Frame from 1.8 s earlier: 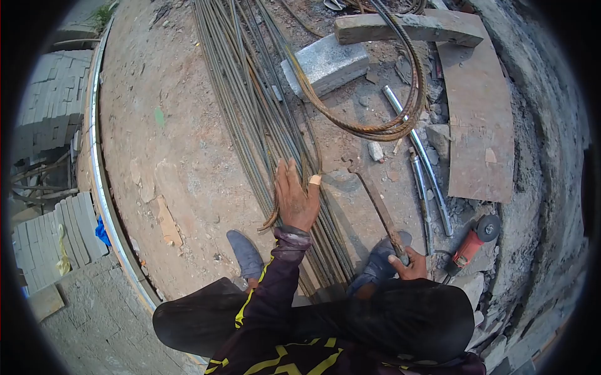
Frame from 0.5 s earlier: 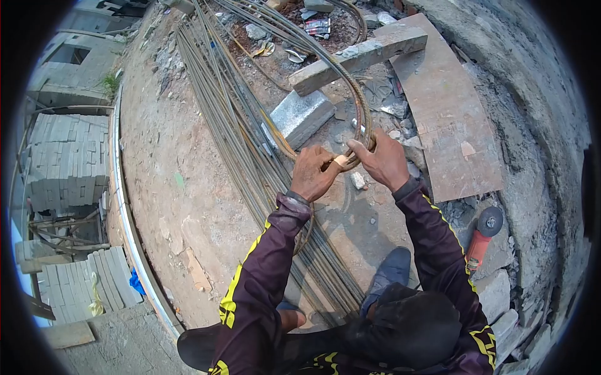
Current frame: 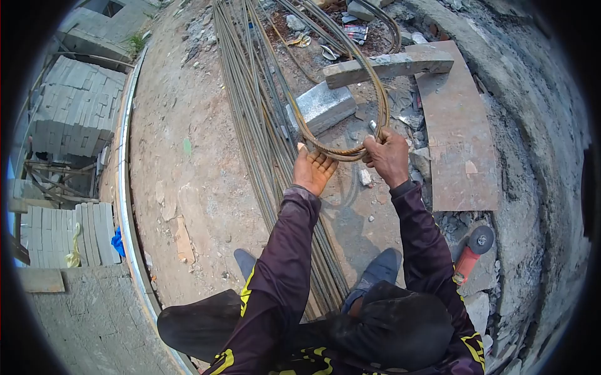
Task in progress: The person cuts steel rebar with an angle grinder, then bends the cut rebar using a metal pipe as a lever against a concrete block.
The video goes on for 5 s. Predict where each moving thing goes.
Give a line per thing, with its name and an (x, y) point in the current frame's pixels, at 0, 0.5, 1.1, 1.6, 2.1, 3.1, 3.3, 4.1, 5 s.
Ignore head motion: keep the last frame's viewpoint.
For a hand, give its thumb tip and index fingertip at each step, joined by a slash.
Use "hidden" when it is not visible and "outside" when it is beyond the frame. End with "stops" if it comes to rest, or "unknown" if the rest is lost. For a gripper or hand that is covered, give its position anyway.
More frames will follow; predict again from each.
red angle grinder: (470, 257) (470, 257) (470, 257) (470, 257) (470, 257) (482, 221) (483, 216) (473, 223) (445, 237)
long hooked steel rebar: (333, 157) (330, 157) (336, 179) (348, 190) (340, 192) stops
left hand: (300, 145)/(323, 148) (306, 144)/(325, 144) (295, 151)/(311, 159) (312, 167)/(329, 174) (334, 202)/(351, 202) (427, 285)/(426, 236) (429, 285)/(436, 242) (420, 293)/(428, 260) (300, 135)/(300, 121)
right hand: (368, 139)/(373, 148) (370, 127)/(369, 136) (388, 147)/(376, 164) (405, 168)/(390, 176) (469, 268)/(477, 271) (438, 238)/(450, 229) (429, 253)/(436, 227) (425, 246)/(434, 235) (407, 259)/(426, 228)

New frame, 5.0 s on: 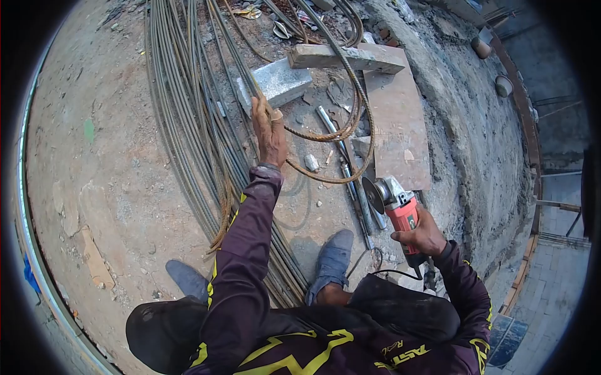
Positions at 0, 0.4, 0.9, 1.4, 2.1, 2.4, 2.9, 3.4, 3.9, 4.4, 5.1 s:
red angle grinder: (401, 214) (397, 211) (396, 209) (396, 205) (396, 201) (397, 199) (399, 198) (400, 197) (399, 197) (399, 198) (400, 202)
left hand: (276, 112)/(265, 96) (281, 110)/(265, 95) (270, 114)/(265, 98) (263, 115)/(263, 97) stops
right hand: (394, 235)/(399, 207) (391, 231)/(396, 204) (390, 229)/(395, 205) stops

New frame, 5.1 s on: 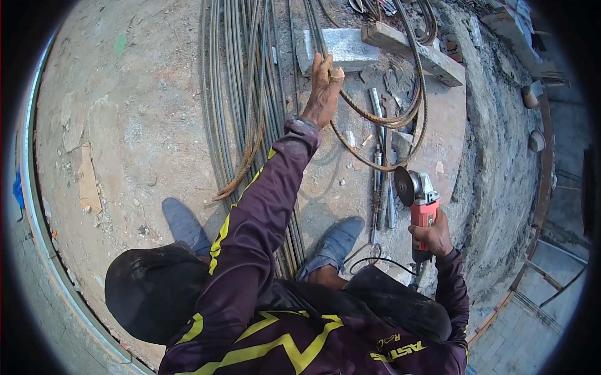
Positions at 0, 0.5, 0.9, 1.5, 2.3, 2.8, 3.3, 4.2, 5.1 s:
red angle grinder: (423, 209) (422, 209) (422, 209) (424, 207) (425, 201) (425, 201) (424, 203) (425, 200) (425, 196)
right hand: (412, 229)/(418, 209) (412, 228)/(419, 211) (412, 228)/(418, 210) (412, 227)/(418, 209) (414, 222)/(419, 204) (414, 222)/(419, 204) (415, 225)/(421, 209) (416, 221)/(421, 204) (415, 216)/(422, 200)

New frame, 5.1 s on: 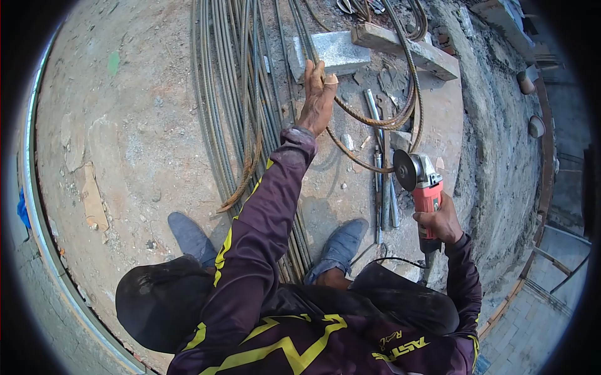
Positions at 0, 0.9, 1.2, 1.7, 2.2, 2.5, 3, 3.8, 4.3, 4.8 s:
red angle grinder: (425, 195) (426, 204) (425, 206) (425, 197) (426, 199) (423, 218) (433, 216) (435, 233) (457, 217) (451, 215)
right hand: (417, 216)/(423, 199) (417, 225)/(422, 210) (417, 226)/(422, 211) (418, 219)/(423, 202) (418, 220)/(423, 204) (416, 235)/(422, 221) (428, 225)/(428, 216) (435, 238)/(430, 230) (460, 217)/(451, 215) (458, 216)/(452, 211)

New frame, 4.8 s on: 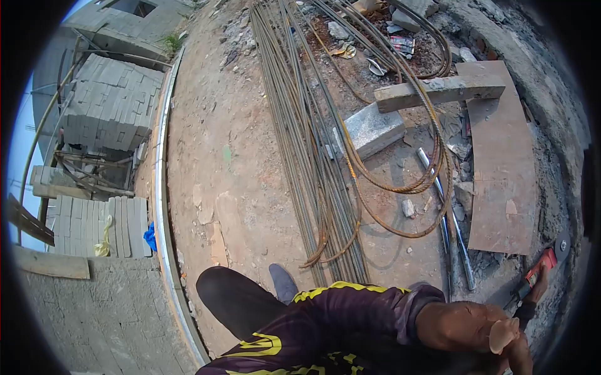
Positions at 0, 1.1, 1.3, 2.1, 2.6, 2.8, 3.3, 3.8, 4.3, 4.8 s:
rusty rebar bending wrench: (447, 206) (447, 206) (447, 206) (447, 206) (447, 206) (447, 206) (450, 220) (452, 229) (405, 232) (293, 263)
long hooked steel rebar: (393, 231) (393, 231) (390, 227) (387, 232) (314, 252) (311, 243) (292, 258) (290, 260) (278, 264) (282, 264)
left hand: (501, 343)/(514, 369) (363, 207)/(376, 202) (396, 216)/(399, 213) (401, 227)/(393, 242) (313, 255)/(337, 248) (264, 227)/(302, 212) (275, 205)/(288, 215) (277, 211)/(283, 218) (256, 210)/(263, 220) (259, 210)/(268, 220)
right hand: (548, 266)/(544, 261) (539, 262)/(546, 267) (533, 273)/(544, 271) (445, 180)/(439, 192) (296, 259)/(309, 258) (308, 256)/(318, 251) (440, 272)/(452, 259) (447, 283)/(451, 283) (426, 337)/(442, 311) (273, 281)/(280, 266)

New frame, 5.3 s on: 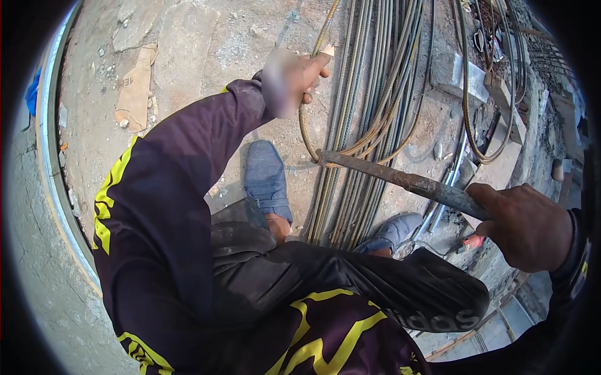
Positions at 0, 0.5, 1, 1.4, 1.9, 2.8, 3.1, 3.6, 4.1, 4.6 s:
rusty rebar bending wrench: (399, 178) (401, 189) (373, 185) (371, 178) (422, 204) (423, 193) (444, 189) (437, 188) (437, 177) (458, 180)
long hooked steel rebar: (311, 152) (322, 145) (358, 147) (341, 152) (384, 179) (406, 183) (382, 169) (379, 168) (399, 174) (403, 181)
left hand: (328, 54)/(324, 75) (345, 56)/(336, 78) (388, 84)/(367, 85) (366, 79)/(351, 81) (417, 87)/(408, 96) (440, 98)/(425, 106) (403, 97)/(399, 103) (413, 118)/(394, 108) (415, 111)/(416, 116) (441, 136)/(420, 140)
right hand: (488, 235)/(482, 204) (455, 232)/(454, 208) (417, 211)/(420, 200) (409, 207)/(410, 196) (458, 230)/(458, 221) (432, 236)/(430, 222) (434, 237)/(430, 231) (426, 228)/(428, 219) (430, 221)/(439, 211) (436, 181)/(437, 169)

